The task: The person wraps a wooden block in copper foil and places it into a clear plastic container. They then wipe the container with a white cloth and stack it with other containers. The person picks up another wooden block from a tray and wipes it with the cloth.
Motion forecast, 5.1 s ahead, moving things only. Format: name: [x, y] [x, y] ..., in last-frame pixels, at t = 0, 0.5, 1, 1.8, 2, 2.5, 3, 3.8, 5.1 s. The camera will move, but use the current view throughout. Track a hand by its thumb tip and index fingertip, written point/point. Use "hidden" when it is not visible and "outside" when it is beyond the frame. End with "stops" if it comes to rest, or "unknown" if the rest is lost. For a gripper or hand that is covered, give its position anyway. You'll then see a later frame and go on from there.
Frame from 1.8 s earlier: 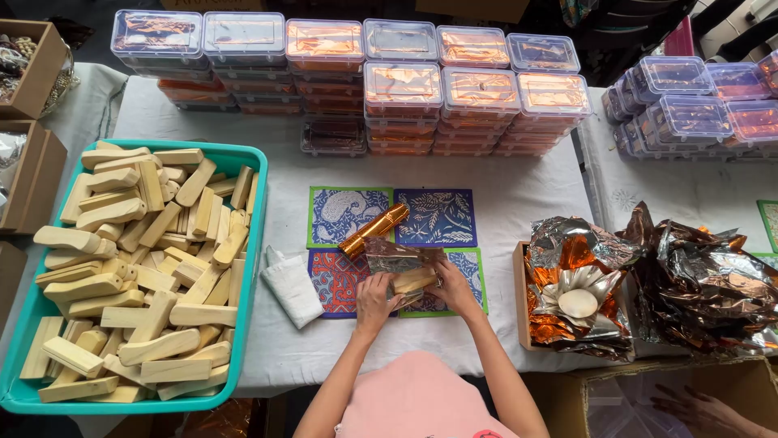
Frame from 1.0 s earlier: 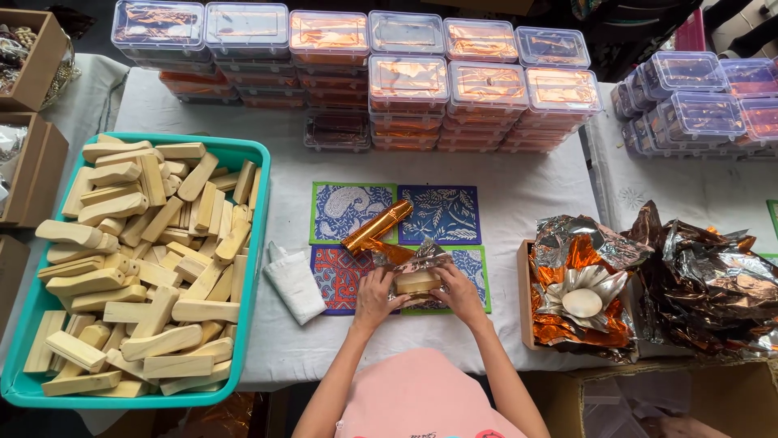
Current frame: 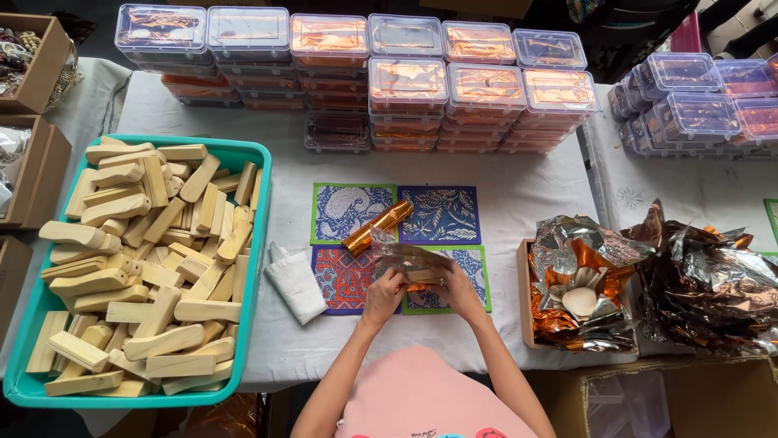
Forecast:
copper foil wrapper: [412, 263] [412, 264] [413, 264] [414, 257] [413, 245] [401, 248] [405, 241] [408, 248] [407, 261]
left hand: [408, 286]/[406, 281] [417, 294]/[417, 281] [414, 286]/[414, 273] [417, 282]/[417, 267] [415, 284]/[415, 268] [407, 278]/[412, 262] [411, 273]/[412, 253] [411, 262]/[401, 251] [409, 284]/[399, 266]
right hand: [429, 288]/[430, 262] [429, 286]/[428, 266] [428, 275]/[431, 256] [425, 286]/[424, 266] [423, 286]/[421, 265] [423, 282]/[420, 264] [425, 274]/[419, 254] [421, 268]/[421, 249] [417, 284]/[418, 259]

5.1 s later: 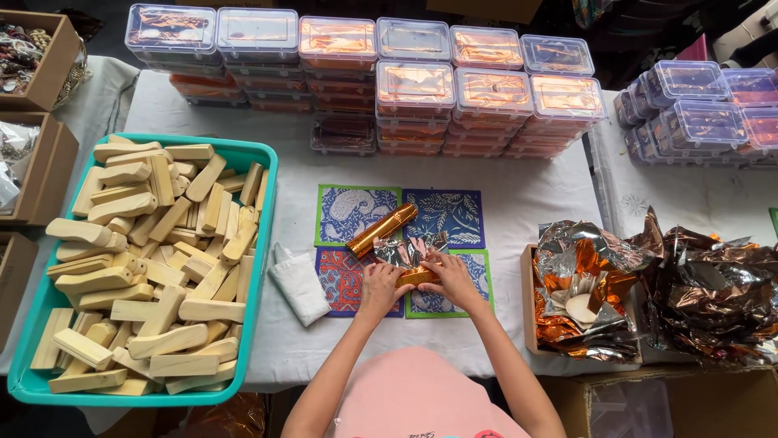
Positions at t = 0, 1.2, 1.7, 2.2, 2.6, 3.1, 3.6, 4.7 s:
copper foil wrapper: [411, 264] [417, 262] [413, 266] [425, 260] [429, 269] [425, 273] [425, 273] [419, 293]
left hand: [413, 288]/[403, 269] [411, 276]/[395, 263] [415, 280]/[404, 258] [417, 282]/[407, 262] [424, 276]/[425, 269] [415, 278]/[432, 280] [411, 281]/[412, 275] [410, 295]/[411, 281]
right hand: [421, 288]/[422, 262] [425, 270]/[429, 255] [422, 267]/[423, 254] [427, 268]/[454, 242] [439, 269]/[431, 265] [440, 270]/[427, 266] [437, 270]/[432, 269] [414, 301]/[413, 292]

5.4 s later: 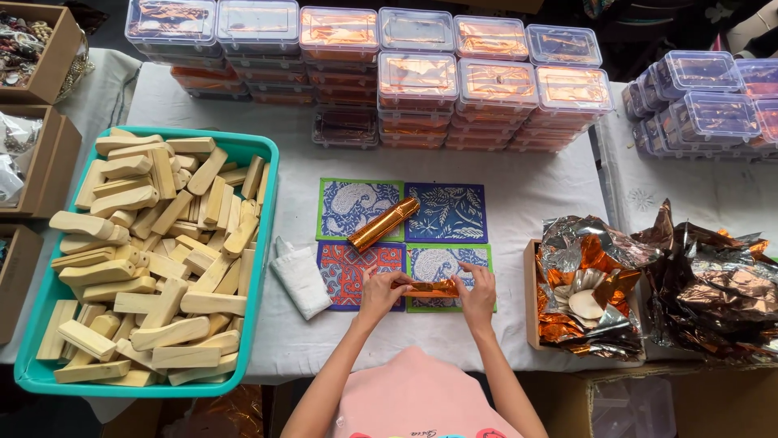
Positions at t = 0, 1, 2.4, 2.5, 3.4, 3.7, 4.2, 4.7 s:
copper foil wrapper: [429, 288] [420, 287] [400, 245] [399, 245] [394, 237] stops
left hand: [411, 285]/[411, 283] [410, 282]/[409, 281] [398, 259]/[381, 238] [396, 259]/[381, 239] [386, 257]/[377, 243] [388, 259]/[374, 240] [399, 275]/[389, 258] [422, 304]/[420, 281]
right hand: [453, 277]/[462, 265] [430, 299]/[435, 280] [419, 249]/[404, 226] [416, 248]/[401, 226] [411, 242]/[395, 206] [408, 243]/[400, 205] [413, 278]/[430, 248] [424, 295]/[432, 271]

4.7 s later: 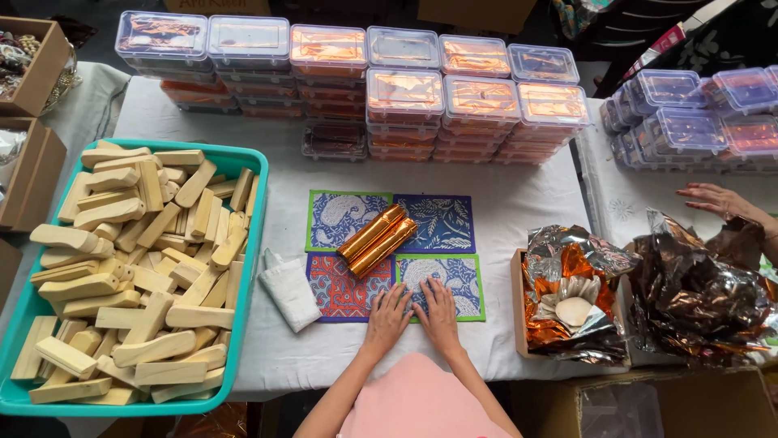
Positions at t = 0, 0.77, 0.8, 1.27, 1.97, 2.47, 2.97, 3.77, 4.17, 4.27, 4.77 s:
clear plastic lidded container: hidden hidden hidden hidden hidden hidden hidden outside outside [698, 424] [477, 360]
left hand: [412, 312]/[410, 290] [411, 325]/[408, 303] [410, 327]/[408, 305] [379, 368]/[372, 354] [426, 323]/[415, 300] [427, 326]/[416, 303] [428, 328]/[418, 305] [426, 328]/[416, 305] [422, 334]/[416, 311] [420, 337]/[416, 313] [429, 327]/[436, 313]
right hand: [414, 304]/[422, 280] [416, 314]/[421, 285] [416, 314]/[421, 285] [419, 318]/[422, 288] [709, 287]/[686, 275] [701, 302]/[666, 284] [679, 315]/[669, 278] [669, 302]/[661, 275] [699, 374]/[723, 361] [713, 413]/[720, 409] [493, 335]/[494, 319]

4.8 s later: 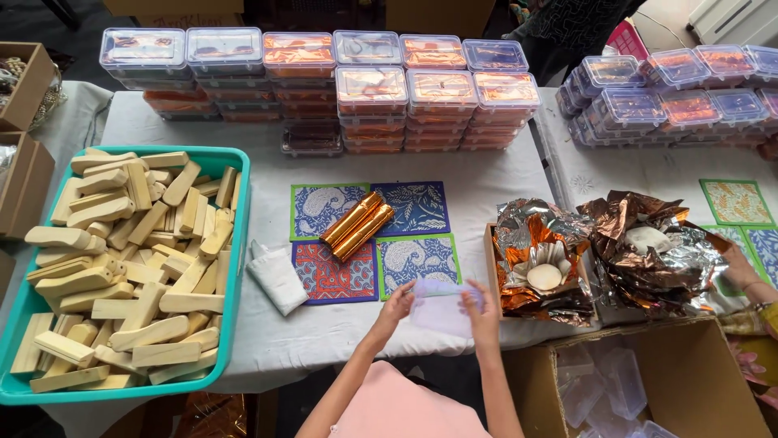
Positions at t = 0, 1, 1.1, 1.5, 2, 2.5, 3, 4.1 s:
clear plastic lidded container: [445, 308] outside outside outside hidden hidden hidden hidden
left hand: [406, 292]/[413, 282] outside outside [328, 274]/[316, 258] [413, 299]/[401, 275] [410, 294]/[400, 273] [411, 295]/[402, 274] [417, 298]/[406, 278]
right hand: [464, 294]/[466, 282] [383, 309]/[384, 287] [381, 309]/[382, 288] [457, 298]/[462, 287] [733, 257]/[715, 248] [732, 224]/[713, 211] [732, 228]/[714, 216] [663, 258]/[687, 243]

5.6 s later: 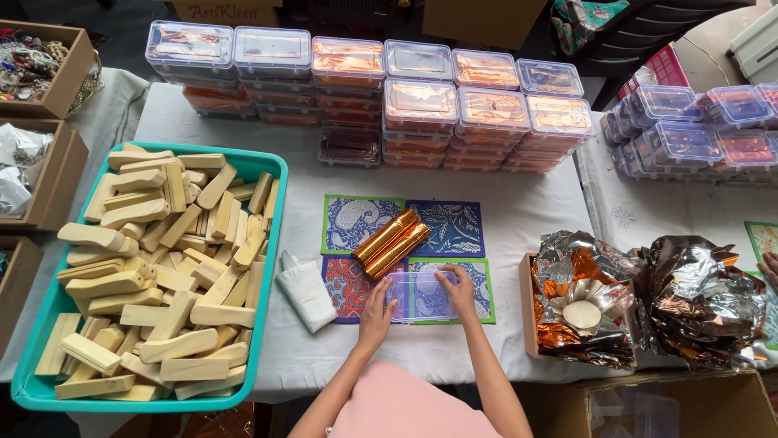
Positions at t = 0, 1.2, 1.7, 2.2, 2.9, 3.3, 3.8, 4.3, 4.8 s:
clear plastic lidded container: [422, 296] [434, 271] [444, 271] [456, 263] [446, 271] stops
white cloth: [306, 293] [306, 293] [305, 278] [423, 280] [452, 283] [436, 284] [425, 279] [416, 294] [427, 282]
left hand: [395, 300]/[389, 278] [377, 273]/[365, 263] [324, 302]/[317, 289] [424, 296]/[422, 283] [429, 301]/[410, 285] [408, 273]/[403, 254] [408, 277]/[402, 260] stops
right hand: [434, 275]/[439, 270] [434, 314]/[425, 293] [412, 301]/[421, 270] [447, 279]/[435, 268] [468, 275]/[472, 257] [448, 288]/[445, 270] [429, 287]/[425, 270] [421, 291]/[416, 291] [441, 287]/[435, 287]

